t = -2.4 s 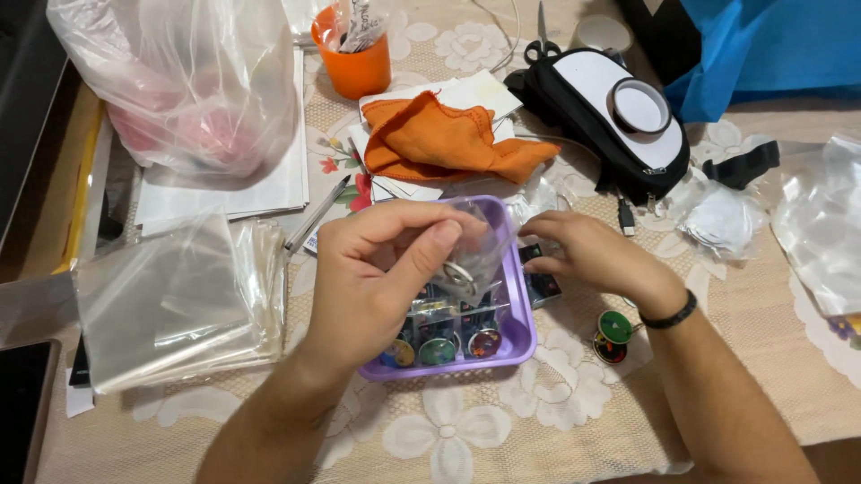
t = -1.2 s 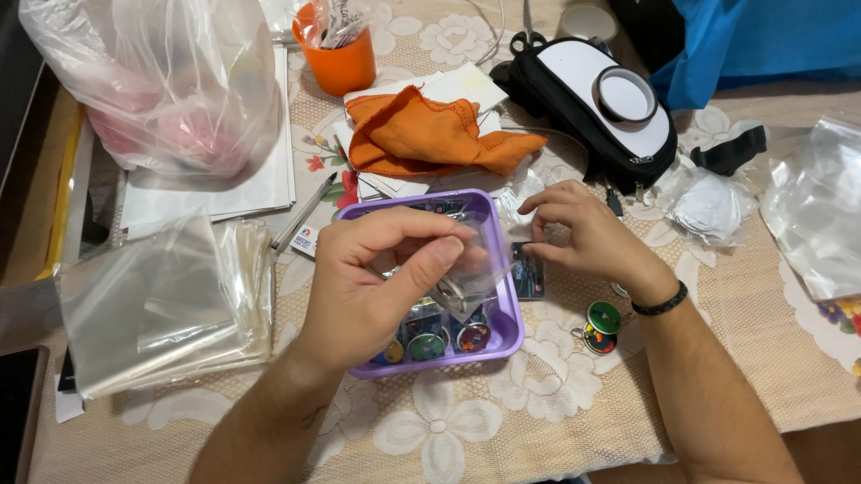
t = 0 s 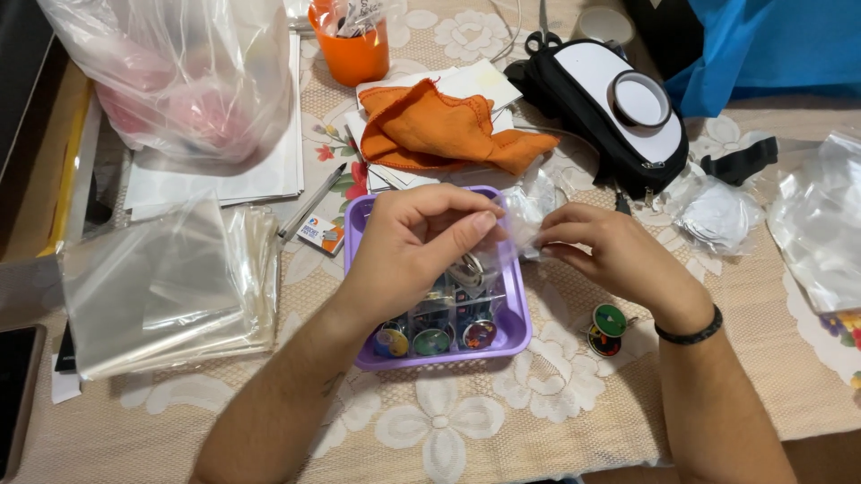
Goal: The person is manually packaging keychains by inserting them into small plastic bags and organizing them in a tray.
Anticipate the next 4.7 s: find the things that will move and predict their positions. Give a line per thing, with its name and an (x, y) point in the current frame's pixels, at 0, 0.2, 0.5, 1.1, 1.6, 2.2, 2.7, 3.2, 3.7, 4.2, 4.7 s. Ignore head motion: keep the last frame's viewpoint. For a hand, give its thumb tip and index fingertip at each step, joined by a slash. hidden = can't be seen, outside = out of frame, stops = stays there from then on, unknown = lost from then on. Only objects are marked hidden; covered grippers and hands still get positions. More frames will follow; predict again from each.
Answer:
small clear bag with skull keychain: (478, 258) (480, 261) (477, 263) (466, 270) (464, 277) (458, 279) (455, 274) (436, 264) (442, 262) (445, 262) (447, 245)
small dark printed card: hidden hidden hidden hidden hidden hidden (563, 173) (603, 128) (584, 148) (517, 201) (566, 119)
left hand: (492, 223)/(502, 215) (494, 227)/(507, 219) (490, 227)/(503, 219) (478, 229)/(491, 220) (476, 234)/(492, 227) (470, 236)/(486, 225) (468, 230)/(483, 217) (455, 211)/(470, 205) (458, 209)/(474, 203) (457, 212)/(474, 198) (454, 206)/(470, 190)
right hand: (543, 257)/(535, 245) (544, 257)/(533, 245) (541, 249)/(539, 249) (540, 247)/(549, 239) (555, 222)/(558, 225) (549, 223)/(558, 218) (574, 175)/(569, 155) (615, 127)/(616, 114) (593, 154)/(623, 144) (506, 204)/(516, 165) (588, 143)/(616, 123)

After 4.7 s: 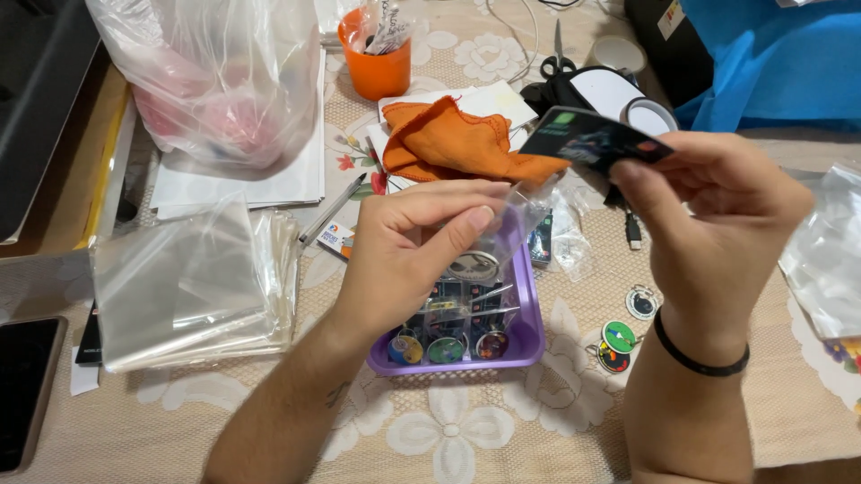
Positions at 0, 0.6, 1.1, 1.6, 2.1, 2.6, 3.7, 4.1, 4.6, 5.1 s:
small clear bag with skull keychain: (482, 253) (498, 240) (482, 248) (500, 248) (505, 250) (514, 241) (500, 237) (509, 237) (513, 230) (504, 226)
small dark printed card: (595, 141) (644, 209) (589, 235) (539, 244) (528, 252) (525, 232) (506, 228) (509, 229) (510, 226) (505, 223)
left hand: (491, 216)/(505, 203) (504, 230)/(510, 223) (510, 239)/(515, 230) (515, 248)/(522, 237) (517, 251)/(522, 237) (487, 247)/(503, 228) (492, 253)/(516, 212) (500, 253)/(519, 224) (511, 257)/(514, 220) (485, 208)/(494, 198)
right hand: (615, 164)/(642, 147) (679, 208)/(737, 210) (636, 248)/(667, 235) (578, 248)/(583, 251) (531, 256)/(553, 244) (572, 230)/(595, 239) (565, 221)/(543, 221) (556, 227)/(561, 207) (542, 216)/(549, 212) (538, 207)/(535, 206)

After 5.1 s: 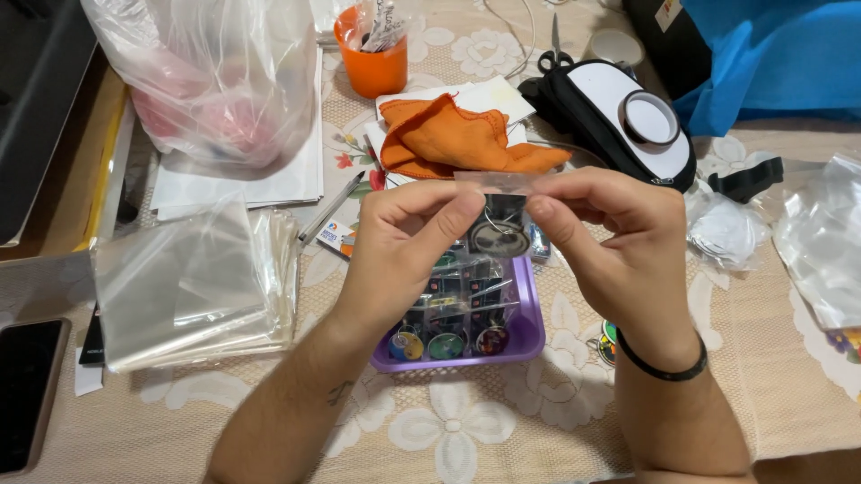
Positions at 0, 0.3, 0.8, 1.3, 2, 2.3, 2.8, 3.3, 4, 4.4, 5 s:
small clear bag with skull keychain: (498, 222) (474, 227) (492, 220) (469, 231) (411, 339) (410, 342) (412, 335) hidden hidden hidden hidden
small dark printed card: (499, 219) (477, 223) (493, 224) (471, 228) (412, 336) (412, 339) hidden hidden hidden hidden hidden
small clear plastic bag: hidden hidden hidden hidden hidden hidden (569, 242) (569, 242) (592, 248) (573, 341) (529, 285)
left hand: (479, 205)/(488, 195) (466, 195)/(486, 190) (477, 199)/(493, 204) (485, 232)/(480, 208) (403, 334)/(400, 338) (404, 342)/(409, 328) (423, 345)/(417, 318) (515, 389)/(509, 377) (500, 389)/(500, 375) (564, 344)/(581, 305) (519, 283)/(533, 258)
right hand: (531, 203)/(529, 202) (519, 206)/(533, 208) (512, 206)/(514, 187) (499, 217)/(499, 225) (427, 336)/(419, 333) (439, 331)/(431, 322) (575, 234)/(578, 220) (609, 271)/(610, 252) (589, 253)/(601, 246) (585, 351)/(580, 313) (643, 297)/(649, 289)

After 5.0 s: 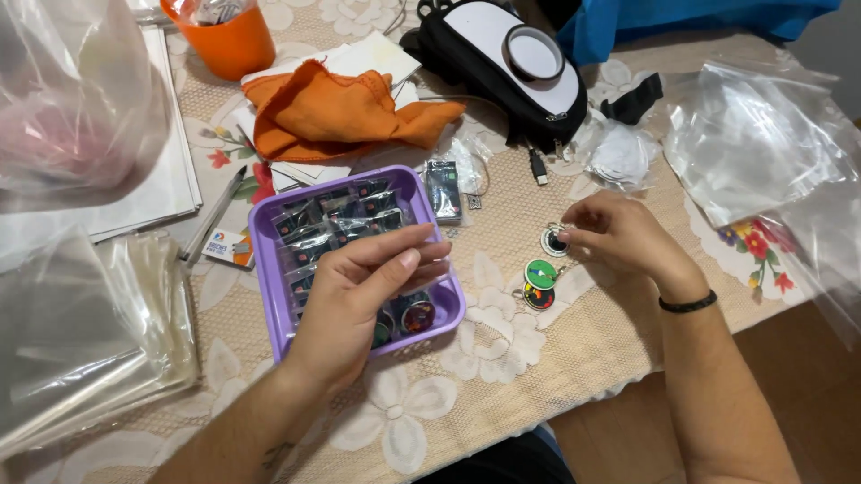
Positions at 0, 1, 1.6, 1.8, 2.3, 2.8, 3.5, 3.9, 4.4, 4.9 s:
small clear plastic bag: (428, 255) (297, 220) (238, 259) (228, 266) (332, 270) (347, 257) (348, 253) (342, 257) stops
round black keychain with white lettered rim: (556, 241) (488, 245) (467, 298) (420, 273) (376, 244) (366, 238) (366, 235) (357, 252) (354, 251) (374, 259)
left hand: (416, 256)/(430, 225) (325, 249)/(314, 233) (329, 323)/(337, 287) (325, 339)/(346, 288) (355, 254)/(361, 225) (358, 238)/(361, 204) (358, 233)/(358, 201) (352, 236)/(357, 209) (345, 232)/(345, 209) (377, 248)/(367, 212)
right hand: (560, 235)/(565, 225) (529, 274)/(541, 195) (504, 334)/(517, 282) (443, 306)/(461, 259) (404, 254)/(399, 215) (391, 240)/(392, 223) (390, 207)/(391, 187) (383, 265)/(364, 210) (378, 265)/(372, 221) (381, 210)/(395, 203)

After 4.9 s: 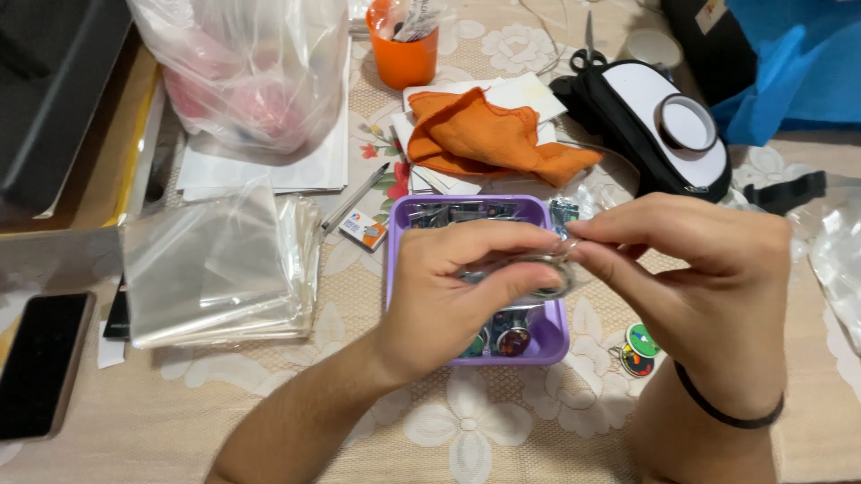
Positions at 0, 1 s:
small clear plastic bag: (525, 273) (575, 259)
round black keychain with white lettered rim: (541, 280) (581, 269)
left hand: (552, 271)/(553, 237) (506, 332)/(486, 268)
right hand: (566, 239)/(581, 236) (629, 261)/(620, 241)

